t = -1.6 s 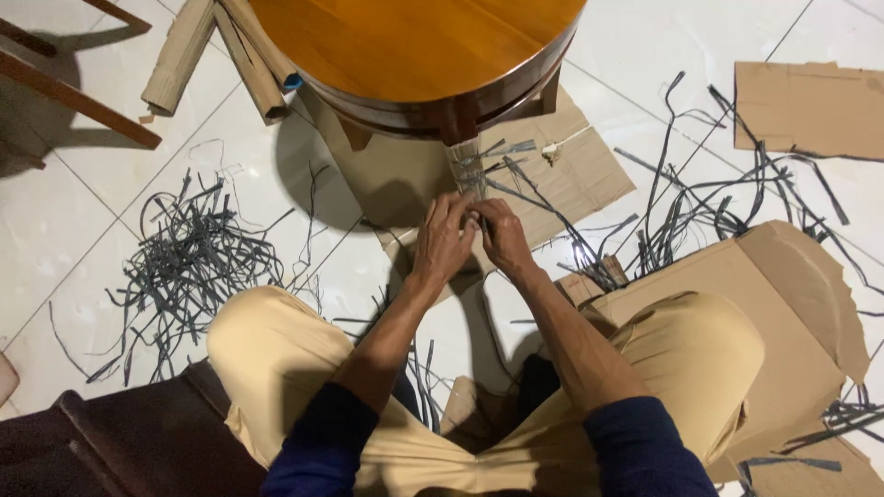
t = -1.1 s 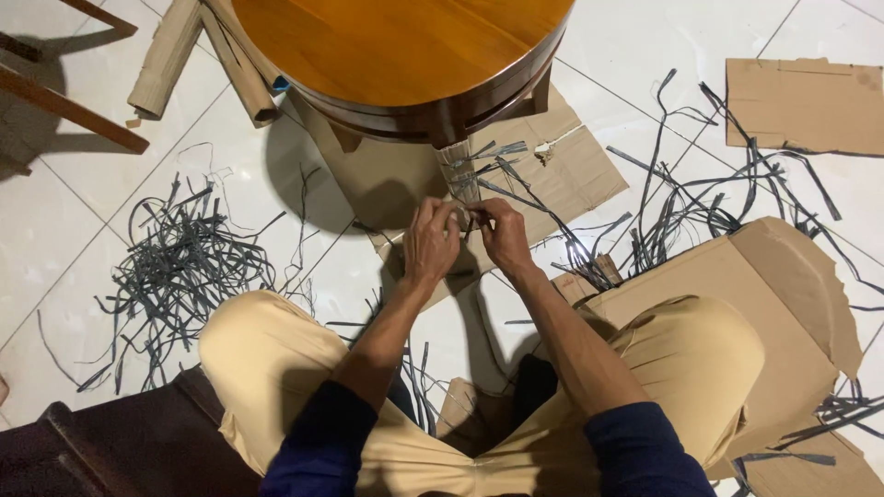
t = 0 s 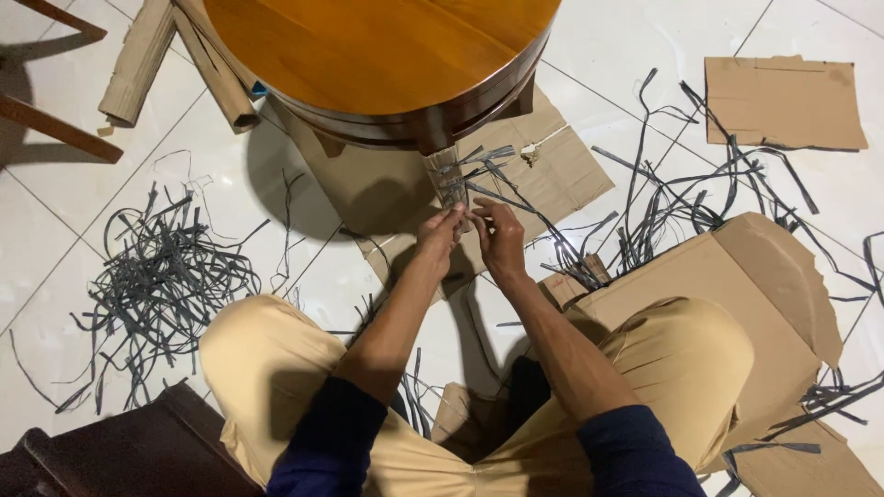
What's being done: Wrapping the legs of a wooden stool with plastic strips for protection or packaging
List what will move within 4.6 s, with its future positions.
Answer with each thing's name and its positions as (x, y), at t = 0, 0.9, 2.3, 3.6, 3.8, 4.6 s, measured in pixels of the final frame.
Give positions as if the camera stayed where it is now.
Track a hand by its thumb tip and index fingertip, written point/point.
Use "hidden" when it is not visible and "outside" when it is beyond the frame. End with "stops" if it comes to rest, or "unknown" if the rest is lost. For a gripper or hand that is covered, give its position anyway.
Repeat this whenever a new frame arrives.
left hand: (461, 206)/(463, 212) (435, 213)/(437, 220) (461, 211)/(457, 211) (459, 195)/(459, 198) (459, 197)/(459, 201) (463, 202)/(456, 202)
right hand: (471, 213)/(473, 211) (485, 180)/(482, 179) (470, 197)/(475, 198) (467, 213)/(460, 221) (472, 211)/(465, 221) (465, 197)/(464, 209)

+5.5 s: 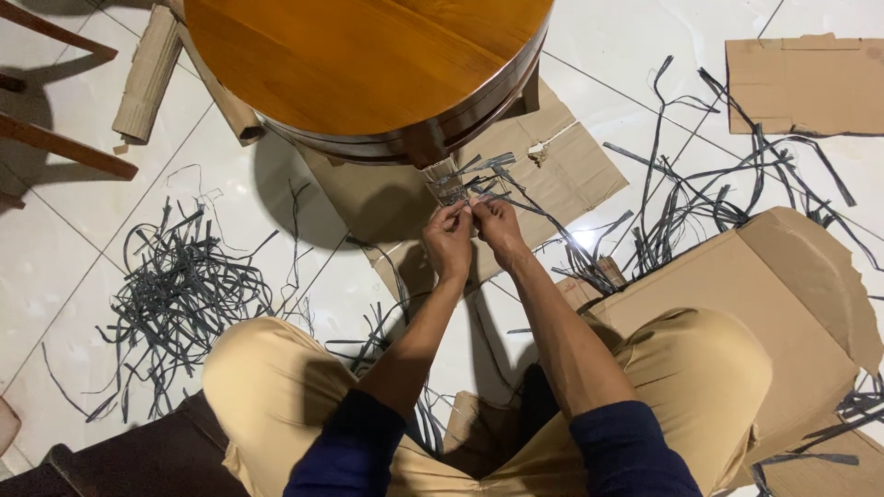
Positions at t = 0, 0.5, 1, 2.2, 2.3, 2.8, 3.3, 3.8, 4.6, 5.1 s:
short dark plastic strip: (468, 202) (468, 198) (434, 199) stops
left hand: (468, 211)/(464, 203) (458, 209)/(455, 209) (416, 211)/(416, 217) (257, 96)/(265, 95) (256, 94)/(265, 85) (240, 102)/(262, 77) (251, 103)/(250, 96) (245, 103)/(250, 73) (257, 185)/(250, 177) (333, 283)/(332, 271)
right hand: (471, 201)/(477, 217) (481, 193)/(480, 199) (531, 155)/(541, 156) (489, 120)/(477, 149) (476, 140)/(479, 153) (482, 146)/(475, 132) (479, 148)/(471, 132) (497, 144)/(490, 122) (454, 155)/(443, 113) (395, 175)/(371, 127)

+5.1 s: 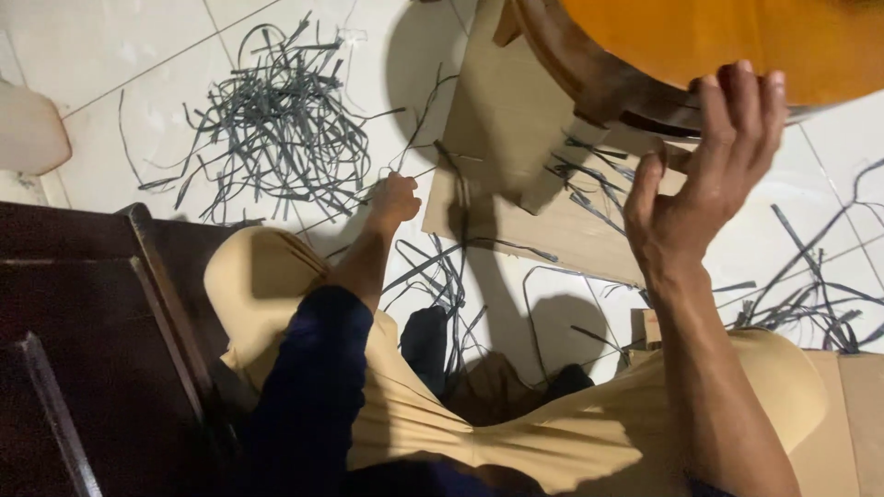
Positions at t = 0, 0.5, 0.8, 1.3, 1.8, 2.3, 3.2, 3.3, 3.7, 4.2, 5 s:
thin frayed plastic strip: (420, 124) (412, 139) (415, 135) (414, 128) (411, 130) (528, 351) (551, 315) stops
dark plastic strip: hidden hidden hidden hidden hidden hidden hidden hidden (371, 122) (387, 148) (394, 138)
left hand: (413, 201)/(415, 188) (405, 204)/(401, 194) (406, 198)/(403, 186) (409, 196)/(408, 178) (417, 196)/(401, 180) (516, 348)/(499, 335) (446, 224)/(447, 218) (414, 186)/(417, 173) (387, 154)/(390, 134) (406, 173)/(390, 155) (397, 167)/(401, 159)
right hand: (658, 143)/(706, 81) (635, 139)/(715, 90) (639, 149)/(704, 87) (633, 163)/(658, 121) (671, 181)/(661, 134) (679, 197)/(681, 145) (685, 187)/(694, 139) (688, 176)/(708, 127) (641, 172)/(660, 131) (697, 245)/(729, 210) (679, 263)/(690, 247)

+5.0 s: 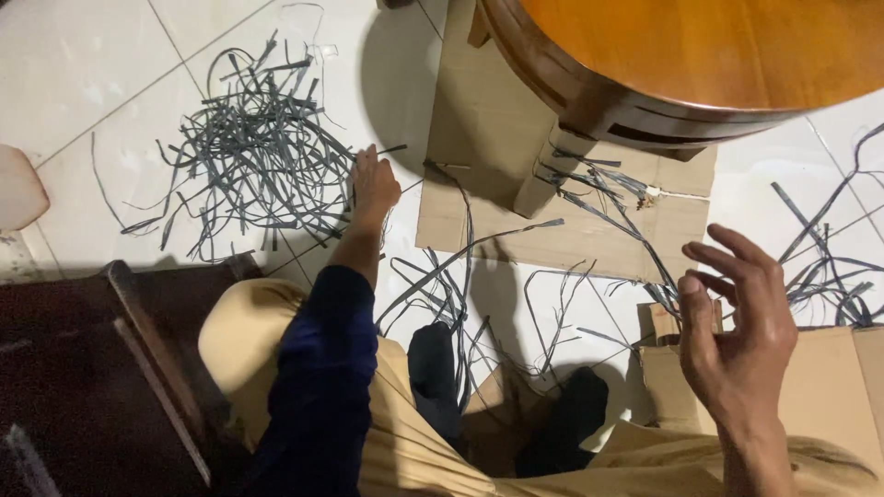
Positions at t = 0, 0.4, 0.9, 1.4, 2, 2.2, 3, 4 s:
dark plastic strip: (376, 155) (374, 173) (502, 247) (556, 251) (567, 274) (581, 267) (605, 266) (604, 273)
left hand: (383, 184)/(386, 175) (383, 196)/(374, 182) (526, 250)/(507, 223) (550, 244)/(555, 225) (549, 283)/(557, 283) (553, 292)/(554, 294) (536, 301)/(532, 301) (489, 267)/(483, 246)
right hand: (689, 278)/(699, 259) (679, 269)/(687, 248) (598, 273)/(592, 245) (564, 256)/(551, 253) (586, 253)/(574, 253) (601, 248)/(588, 247) (659, 237)/(650, 233) (641, 242)/(622, 245)

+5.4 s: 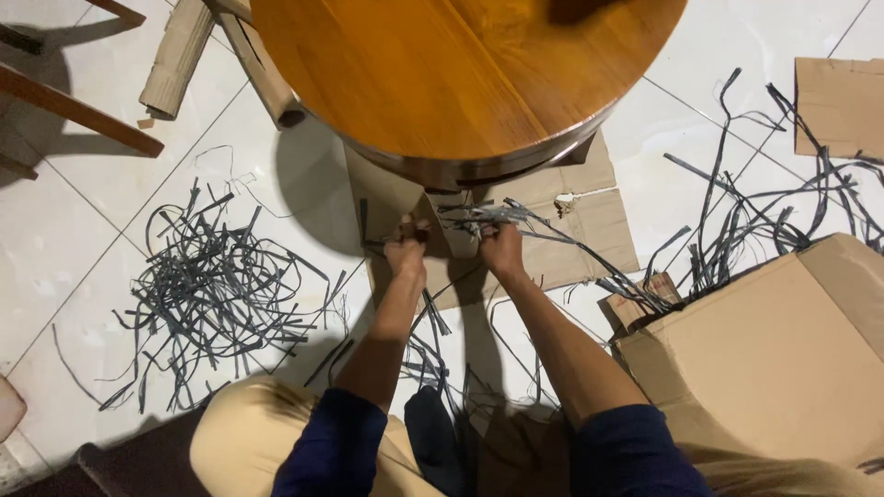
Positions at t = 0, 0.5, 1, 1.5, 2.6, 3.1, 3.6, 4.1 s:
dark plastic strip: (463, 237) (463, 258) (460, 261) (457, 267) (461, 264) (467, 265) (467, 273) (464, 251)
left hand: (409, 224)/(412, 225) (430, 253)/(437, 247) (431, 254)/(434, 249) (446, 272)/(450, 269) (455, 263)/(451, 254) (464, 260)/(457, 266) (461, 259)/(459, 267) (419, 254)/(421, 262)
right hand: (492, 222)/(490, 221) (491, 261)/(478, 251) (482, 265)/(477, 261) (473, 265)/(471, 272) (467, 270)/(471, 273) (471, 276)/(465, 275) (476, 273)/(470, 274) (505, 240)/(501, 241)

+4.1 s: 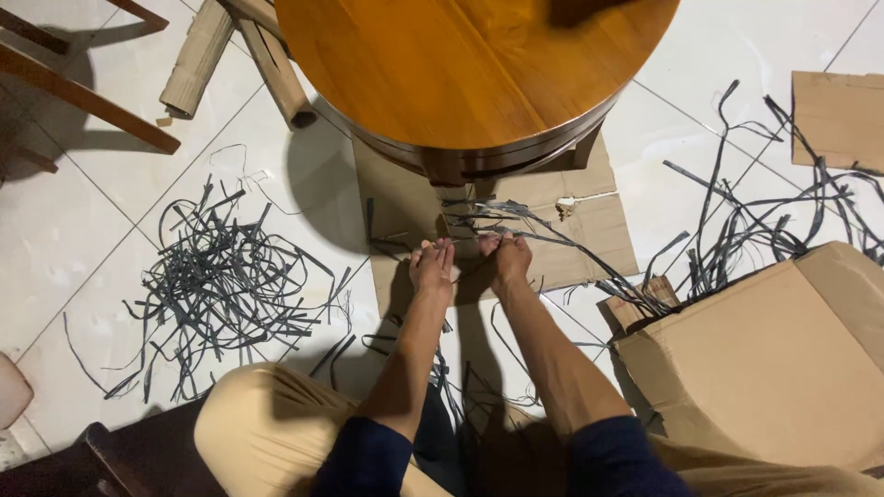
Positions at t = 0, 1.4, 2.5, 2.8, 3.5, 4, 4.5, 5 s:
left hand: (422, 240)/(424, 248) (455, 242)/(455, 242) (454, 238)/(453, 237) (455, 240)/(451, 240) (454, 243)/(455, 243) (456, 245)/(452, 242) (459, 251)/(457, 247) (441, 245)/(440, 247)
right hand: (508, 229)/(504, 230) (477, 239)/(477, 241) (463, 247)/(462, 253) (467, 252)/(464, 257) (462, 245)/(460, 251) (463, 241)/(464, 247) (465, 245)/(466, 248) (480, 239)/(479, 244)

